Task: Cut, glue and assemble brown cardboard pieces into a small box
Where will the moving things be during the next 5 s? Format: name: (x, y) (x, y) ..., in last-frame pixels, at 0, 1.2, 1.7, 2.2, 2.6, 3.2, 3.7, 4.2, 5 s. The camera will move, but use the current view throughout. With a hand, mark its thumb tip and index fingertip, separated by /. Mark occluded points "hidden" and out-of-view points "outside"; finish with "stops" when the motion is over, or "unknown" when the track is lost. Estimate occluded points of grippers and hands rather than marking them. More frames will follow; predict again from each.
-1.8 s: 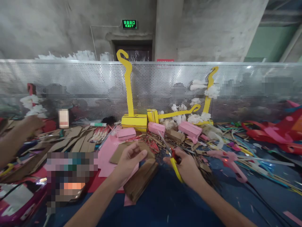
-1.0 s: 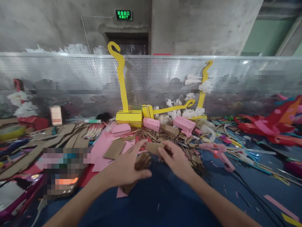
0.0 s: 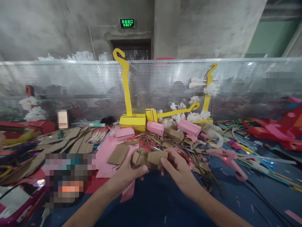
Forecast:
open brown cardboard box: (140, 159) (144, 162) (143, 163) (138, 190) (139, 191) (141, 191) (141, 191) (138, 191) (139, 185)
left hand: (147, 165)/(146, 152) (147, 170)/(148, 152) (147, 169)/(146, 152) (146, 157)/(156, 172) (148, 162)/(155, 173) (149, 162)/(157, 175) (150, 162)/(159, 175) (148, 161)/(157, 171) (145, 156)/(149, 163)
right hand: (161, 157)/(161, 159) (163, 159)/(161, 167) (163, 159)/(160, 161) (162, 161)/(160, 150) (163, 157)/(163, 158) (160, 161)/(163, 165) (160, 162)/(166, 166) (160, 162)/(162, 166) (164, 154)/(166, 162)

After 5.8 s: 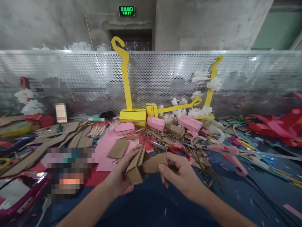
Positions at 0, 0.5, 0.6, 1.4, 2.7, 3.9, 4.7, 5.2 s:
open brown cardboard box: (136, 166) (135, 171) (136, 170) hidden (143, 164) (138, 166) (133, 179) (144, 182)
small tapered cardboard piece: (155, 163) (151, 171) (151, 172) (166, 146) (158, 161) (136, 136) (148, 147) (162, 146)
right hand: (157, 164)/(159, 172) (151, 174)/(154, 183) (151, 175)/(152, 184) (169, 147)/(168, 153) (158, 163)/(156, 170) (172, 144)/(170, 145) (163, 157)/(161, 153) (170, 147)/(169, 149)

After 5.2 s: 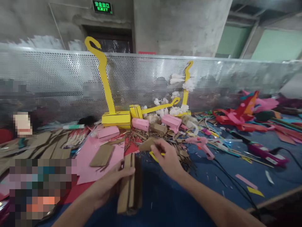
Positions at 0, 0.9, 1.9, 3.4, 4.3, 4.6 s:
open brown cardboard box: (130, 184) (126, 169) (120, 172) (122, 177) stops
small tapered cardboard piece: (147, 146) (150, 178) stops
pink hot glue gun: (201, 144) (197, 136) (155, 142) (154, 155) stops
left hand: (136, 168)/(136, 162) (134, 160)/(131, 155) (125, 158)/(135, 174) (127, 162)/(136, 178) stops
right hand: (153, 146)/(153, 147) (197, 142)/(206, 147) (154, 148)/(152, 150) (156, 159)/(157, 160) stops

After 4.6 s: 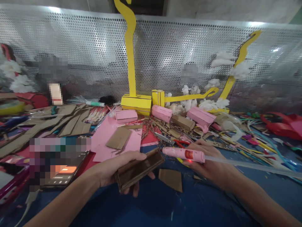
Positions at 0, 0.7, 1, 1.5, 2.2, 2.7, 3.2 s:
open brown cardboard box: (140, 170) (137, 171) (136, 174) stops
pink hot glue gun: (185, 154) (186, 152) (183, 156) (180, 157) (181, 157) (178, 156) (178, 154)
left hand: (146, 153)/(154, 178) (148, 156)/(152, 147) (148, 158)/(154, 151) (148, 158)/(154, 151) stops
right hand: (183, 159)/(185, 160) (185, 157)/(183, 158) (182, 161)/(178, 159) (179, 163)/(178, 162) (179, 163)/(174, 160) (179, 162)/(169, 156) (179, 159)/(174, 158)

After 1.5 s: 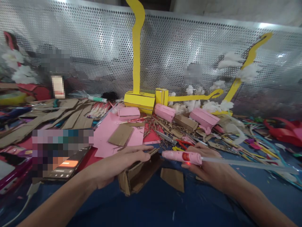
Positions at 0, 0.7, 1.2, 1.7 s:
right hand: (182, 163)/(181, 162) (182, 163)/(177, 160) (183, 162)/(173, 155) (183, 159)/(177, 157)

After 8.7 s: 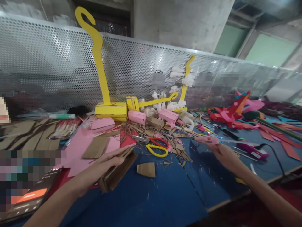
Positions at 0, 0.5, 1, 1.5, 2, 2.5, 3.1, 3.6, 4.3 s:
open brown cardboard box: (118, 170) (118, 171) (117, 161) (115, 153) (123, 158) (117, 152) (122, 159) stops
small tapered cardboard piece: (146, 170) (146, 170) (146, 170) (144, 154) (150, 142) (146, 144) (141, 153) (140, 155) (139, 156)

